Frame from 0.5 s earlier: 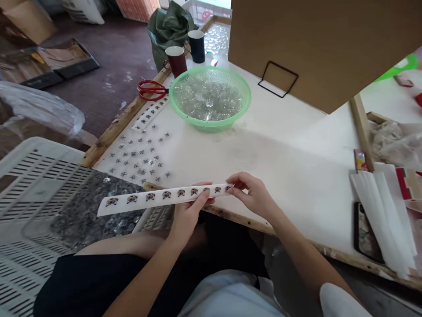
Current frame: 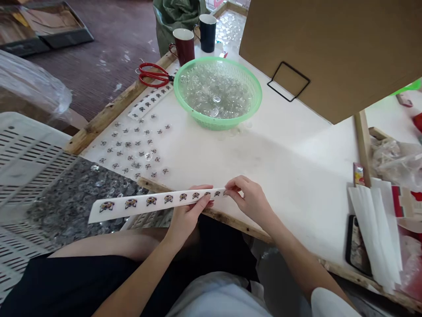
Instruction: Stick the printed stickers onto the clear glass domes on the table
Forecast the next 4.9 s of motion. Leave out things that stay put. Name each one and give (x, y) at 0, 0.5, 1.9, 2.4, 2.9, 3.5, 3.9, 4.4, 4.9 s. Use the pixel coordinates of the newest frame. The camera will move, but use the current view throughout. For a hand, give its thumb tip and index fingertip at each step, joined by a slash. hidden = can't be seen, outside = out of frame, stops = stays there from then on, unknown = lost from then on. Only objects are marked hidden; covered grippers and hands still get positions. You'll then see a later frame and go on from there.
white sticker backing strip: (165, 200) (167, 196) (171, 197) (171, 199) (172, 197) (176, 195) (178, 192) stops
small printed sticker: (217, 194) (216, 194) (218, 195) (220, 195) (245, 168) (241, 172) (239, 175) (234, 180) (234, 180)
small printed sticker: (207, 194) (206, 193) (207, 195) (209, 195) (209, 195) (211, 197) (214, 196) (257, 166) (247, 175)
small printed sticker: (195, 195) (193, 194) (195, 195) (198, 195) (197, 195) (200, 196) (203, 195) stops
left hand: (210, 195)/(211, 188) (201, 193)/(209, 188) (204, 195)/(208, 186) (207, 195)/(208, 189) (207, 195)/(208, 190) (210, 197)/(207, 187) (199, 193)/(207, 189) (201, 193)/(209, 192) (202, 193)/(210, 190)
right hand: (228, 191)/(227, 191) (234, 190)/(232, 194) (234, 176)/(227, 175) (224, 193)/(221, 196) (247, 168)/(247, 169) (233, 177)/(229, 170) (219, 195)/(216, 194) (260, 164)/(262, 166) (252, 173)/(252, 170)

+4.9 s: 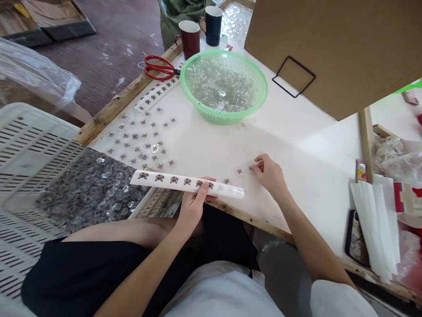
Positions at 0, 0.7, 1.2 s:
white sticker backing strip: (187, 183) (193, 183) (196, 183)
small printed sticker: (210, 185) (217, 186) (261, 155)
right hand: (255, 167)/(256, 164) (224, 184)/(221, 187) (262, 153)/(263, 154)

